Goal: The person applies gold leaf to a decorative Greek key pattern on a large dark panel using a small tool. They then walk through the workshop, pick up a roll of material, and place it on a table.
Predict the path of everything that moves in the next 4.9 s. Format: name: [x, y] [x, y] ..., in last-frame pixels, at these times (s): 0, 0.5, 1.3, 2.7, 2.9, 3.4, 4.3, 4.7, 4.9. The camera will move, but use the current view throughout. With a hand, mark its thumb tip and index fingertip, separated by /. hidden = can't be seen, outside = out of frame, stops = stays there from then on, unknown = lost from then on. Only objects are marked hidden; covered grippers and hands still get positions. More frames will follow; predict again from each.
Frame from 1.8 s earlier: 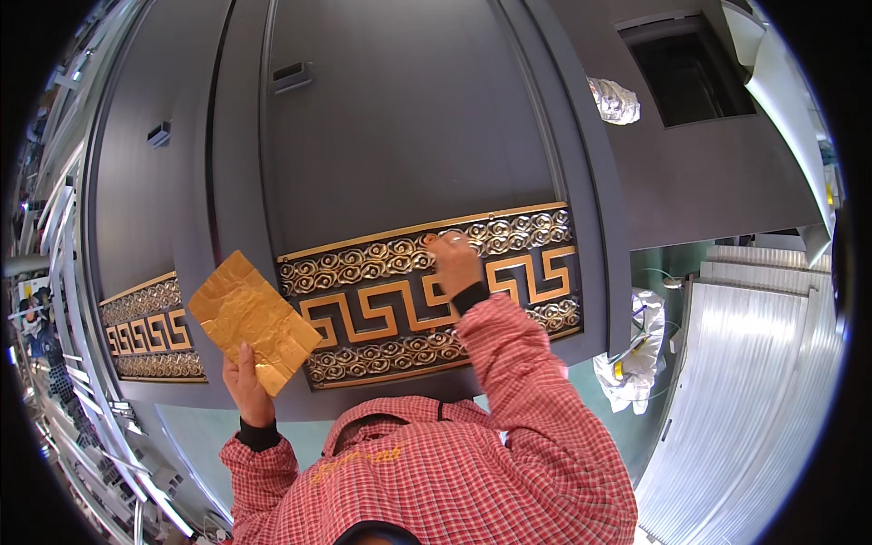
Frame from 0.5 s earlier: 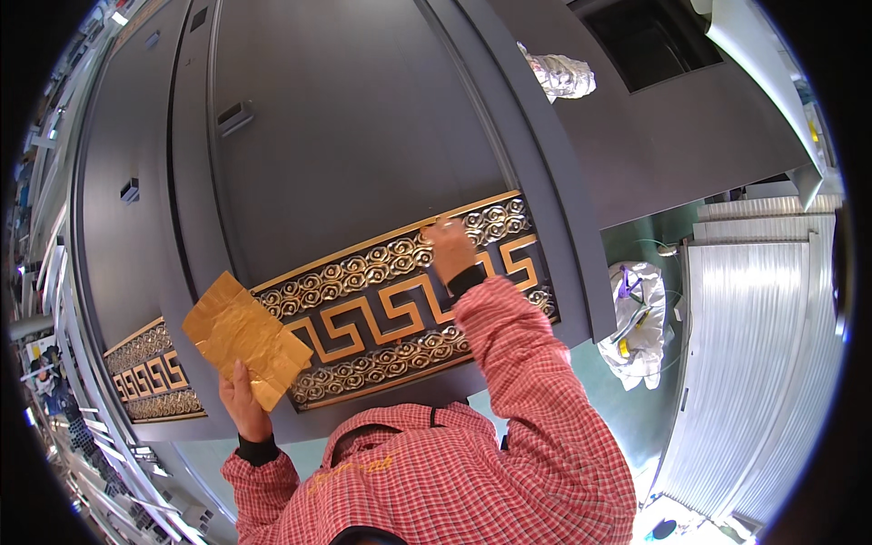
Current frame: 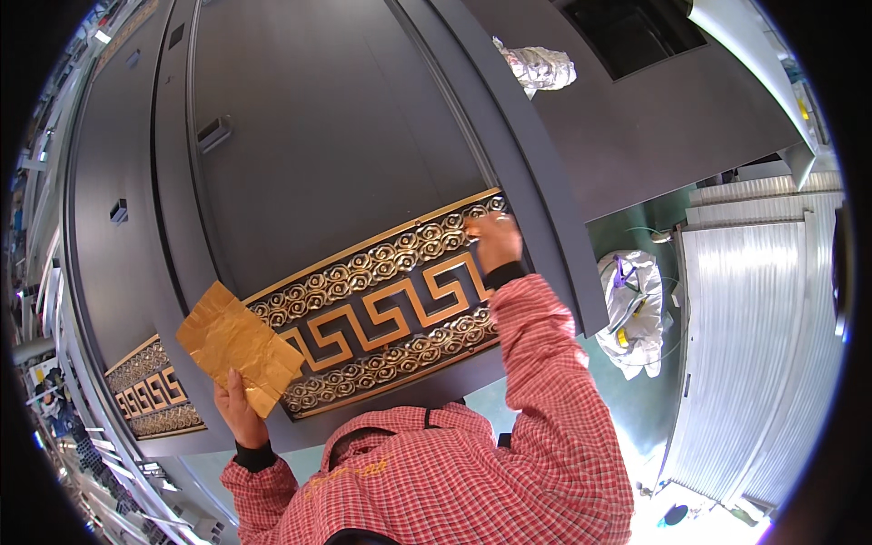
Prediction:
gold-coated cardboard sheet: [240, 349] [241, 350] [241, 386] [197, 509] [180, 500] [147, 467] [130, 453] stops
orange-stained sponge applicator: [473, 225] [495, 220] [410, 235] [186, 398] [166, 412] [161, 356] [137, 359] stops
left hand: [231, 372]/[231, 355] [233, 372]/[231, 355] [238, 407]/[238, 394] [204, 521]/[201, 514] [186, 511]/[184, 504] [150, 479]/[149, 472] [131, 464]/[132, 458] stops
right hand: [481, 233]/[472, 225] [499, 216]/[490, 210] [419, 234]/[415, 229] [186, 397]/[185, 398] [167, 410]/[167, 411] [162, 353]/[160, 354] [138, 358]/[136, 356] stops

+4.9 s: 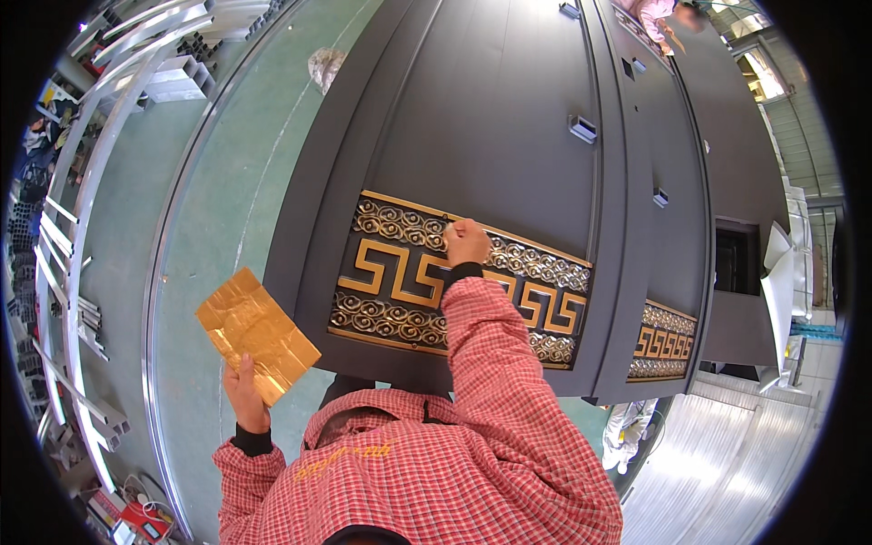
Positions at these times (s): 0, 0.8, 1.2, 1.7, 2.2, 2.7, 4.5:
gold-coated cardboard sheet: [258, 335] [247, 331] [251, 334] [250, 338] [235, 330] [266, 314] [329, 314]
orange-stained sponge applicator: [448, 233] [393, 227] [379, 219] [382, 223] [432, 227] [562, 265] [541, 261]
left hand: [243, 356]/[249, 343] [233, 351]/[239, 337] [233, 356]/[239, 343] [231, 362]/[236, 348] [227, 355]/[234, 340] [276, 342]/[279, 326] [364, 348]/[361, 327]
right hand: [447, 225]/[453, 226] [398, 234]/[396, 231] [385, 227]/[380, 221] [385, 229]/[381, 227] [437, 233]/[433, 227] [567, 272]/[565, 266] [545, 266]/[543, 260]

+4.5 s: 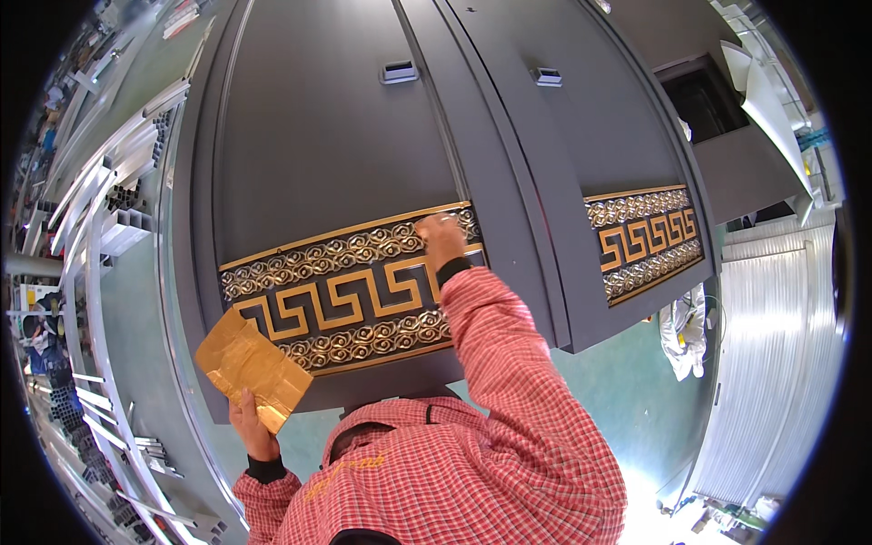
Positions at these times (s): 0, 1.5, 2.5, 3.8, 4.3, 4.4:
gold-coated cardboard sheet: [253, 368] [581, 358] [661, 359] [680, 333] stops
orange-stained sponge applicator: [421, 228] [637, 440] [697, 384] [670, 365] [685, 384] [687, 385]
left hand: [244, 390]/[244, 374] [634, 400]/[636, 380] [702, 359]/[695, 361] [650, 349]/[645, 350] [678, 353]/[671, 348] [679, 353]/[673, 348]
right hand: [430, 230]/[422, 226] [630, 446]/[635, 438] [696, 390]/[697, 384] [672, 367]/[668, 367] [688, 385]/[683, 384] [689, 387]/[685, 386]

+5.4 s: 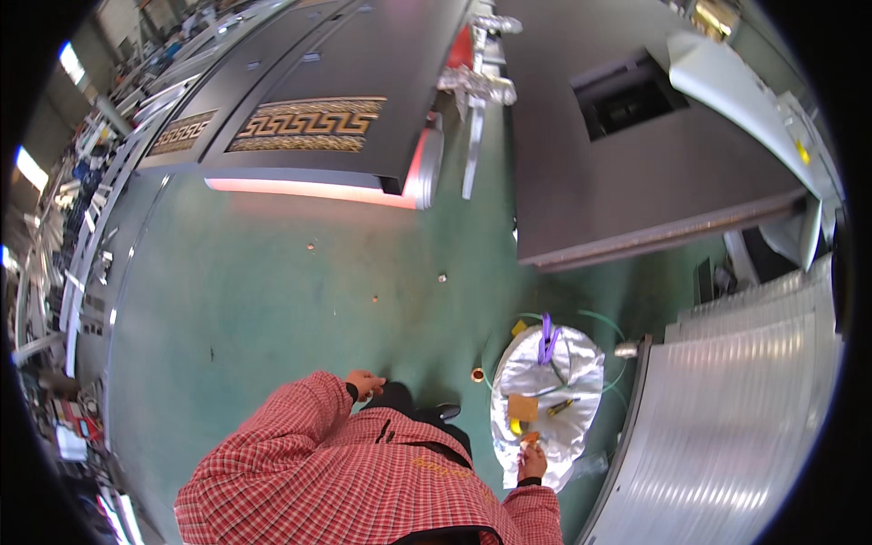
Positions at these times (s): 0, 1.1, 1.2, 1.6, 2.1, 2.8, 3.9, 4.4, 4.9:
orange-stained sponge applicator: [530, 439] [274, 241] [240, 223] [161, 202] [132, 181] [106, 161] [142, 111] [170, 87] [200, 57]
small pale sponge scrap: hidden hidden hidden hidden hidden hidden [123, 128] [148, 96] hidden
left hand: [382, 379]/[377, 384] [212, 352]/[221, 358] [205, 369]/[216, 375] [220, 417]/[223, 417] [132, 299]/[135, 303] [123, 293]/[125, 296] [122, 129]/[123, 127] [148, 95]/[150, 94] [178, 72]/[179, 73]
right hand: [526, 447]/[529, 442] [278, 244]/[278, 241] [243, 225]/[243, 223] [163, 204]/[164, 204] [133, 184]/[134, 183] [109, 161]/[106, 156] [142, 112]/[142, 113] [168, 88]/[170, 87] [199, 58]/[201, 57]

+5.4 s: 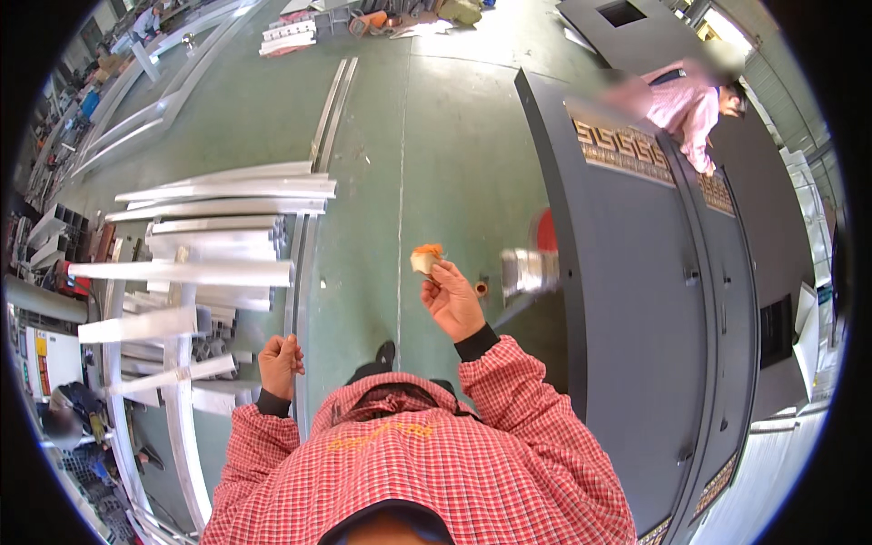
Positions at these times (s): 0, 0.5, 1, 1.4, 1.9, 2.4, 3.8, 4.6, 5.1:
orange-stained sponge applicator: [426, 258] [480, 100] [471, 23] [498, 4] outside outside outside outside outside
left hand: [286, 333]/[292, 348] [386, 56]/[390, 71] outside outside outside outside outside outside outside
right hand: [437, 268]/[439, 262] [486, 106]/[482, 104] [472, 27]/[478, 27] [498, 6]/[502, 7] outside outside [558, 8]/[558, 10] outside outside

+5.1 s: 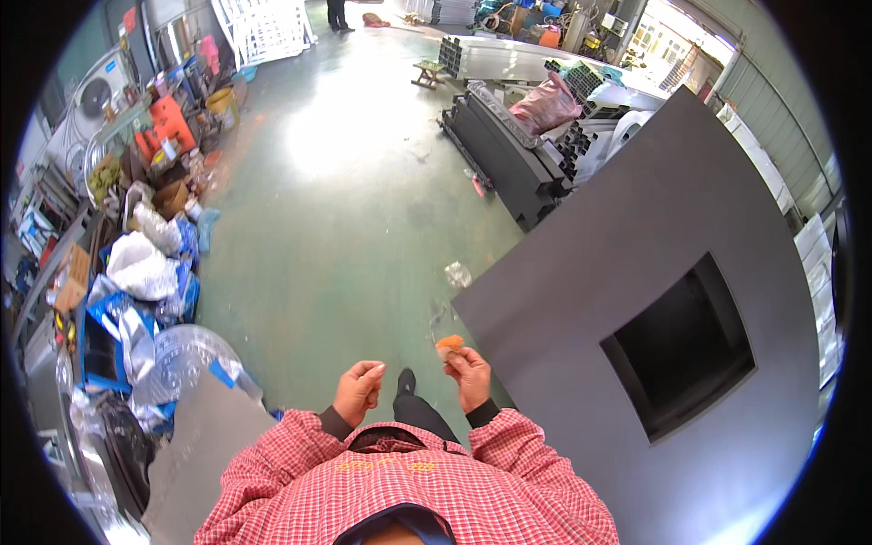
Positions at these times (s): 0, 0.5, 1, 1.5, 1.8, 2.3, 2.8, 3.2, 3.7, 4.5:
orange-stained sponge applicator: [450, 347] [443, 176] [498, 161] [458, 76] [451, 81] [470, 83] [478, 71] [495, 81] [533, 85] hidden
left hand: [380, 365]/[382, 368] [404, 271]/[407, 273] [419, 175]/[419, 180] [428, 111]/[428, 115] [428, 80]/[432, 82] [428, 65]/[431, 67] [440, 50]/[441, 51] [452, 39]/[451, 42] [472, 47]/[470, 49] [474, 59]/[471, 60]
right hand: [454, 351]/[450, 346] [444, 183]/[442, 183] [495, 161]/[495, 164] [458, 77]/[457, 78] [450, 81]/[451, 84] [468, 82]/[469, 84] [476, 70]/[480, 73] [494, 80]/[494, 83] [533, 84]/[536, 85] [570, 112]/[570, 117]

